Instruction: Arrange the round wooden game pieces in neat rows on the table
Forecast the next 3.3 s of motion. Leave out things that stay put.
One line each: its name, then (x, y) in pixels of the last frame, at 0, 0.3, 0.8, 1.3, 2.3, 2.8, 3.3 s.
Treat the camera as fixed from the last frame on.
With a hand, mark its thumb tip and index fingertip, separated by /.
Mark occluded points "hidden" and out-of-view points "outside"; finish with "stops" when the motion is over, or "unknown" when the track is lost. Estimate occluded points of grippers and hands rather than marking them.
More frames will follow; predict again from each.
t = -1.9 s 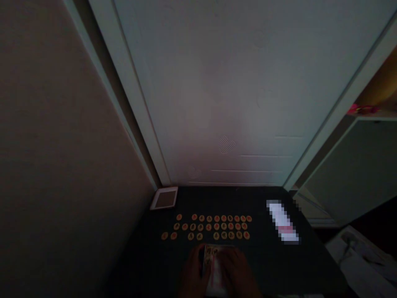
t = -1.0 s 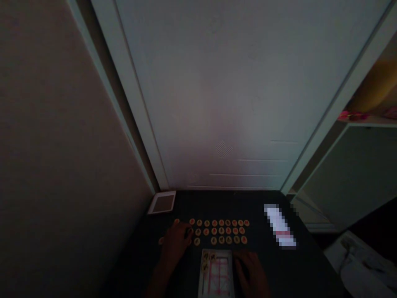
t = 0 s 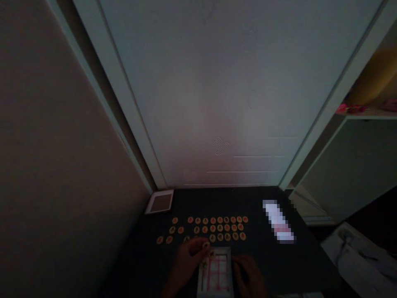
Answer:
round wooden game piece: (206, 245) (206, 244) (209, 259) (205, 278) hidden hidden hidden
left hand: (208, 247)/(209, 243) (205, 245)/(208, 239) (208, 262)/(212, 257) (200, 273)/(200, 260) (202, 272)/(200, 254) (202, 273)/(199, 251) (203, 269)/(199, 250)
right hand: (235, 266)/(231, 262) (234, 265)/(229, 261) (210, 261)/(208, 257) (205, 277)/(204, 277) (226, 238)/(221, 238) (227, 219)/(224, 220) (228, 214)/(225, 214)

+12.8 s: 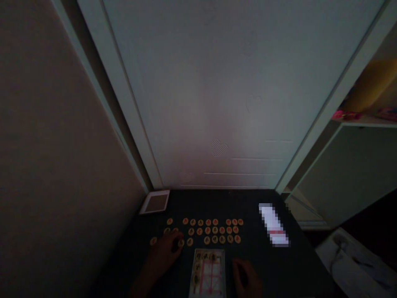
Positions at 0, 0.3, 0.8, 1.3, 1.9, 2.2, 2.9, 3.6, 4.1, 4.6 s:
round wooden game piece: (181, 243) (181, 243) hidden hidden (183, 244) (215, 253) (220, 258) stops
left hand: (178, 247)/(183, 239) (179, 241)/(182, 230) (192, 228)/(195, 224) (190, 239)/(192, 233) (192, 248)/(196, 239) (216, 256)/(218, 251) (218, 262)/(221, 259) (218, 262)/(225, 255) (212, 265)/(217, 252) (201, 252)/(203, 242)
right hand: (236, 266)/(232, 264) (235, 266)/(232, 264) (234, 266)/(232, 263) (234, 266)/(231, 264) (234, 266)/(231, 265) (234, 267)/(231, 265) (227, 274)/(226, 266) (227, 274)/(225, 266) (224, 264)/(221, 255) (223, 261)/(221, 253)

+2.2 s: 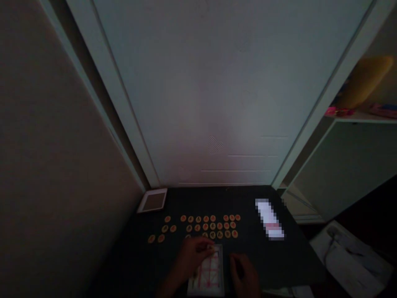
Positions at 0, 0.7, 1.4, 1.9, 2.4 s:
left hand: (214, 250)/(215, 246) (216, 257)/(219, 254) (216, 257)/(222, 250) (210, 259)/(215, 247) (199, 248)/(201, 238)
right hand: (232, 260)/(229, 259) (225, 267)/(223, 260) (224, 267)/(223, 260) (222, 258)/(219, 250) (221, 255)/(219, 248)

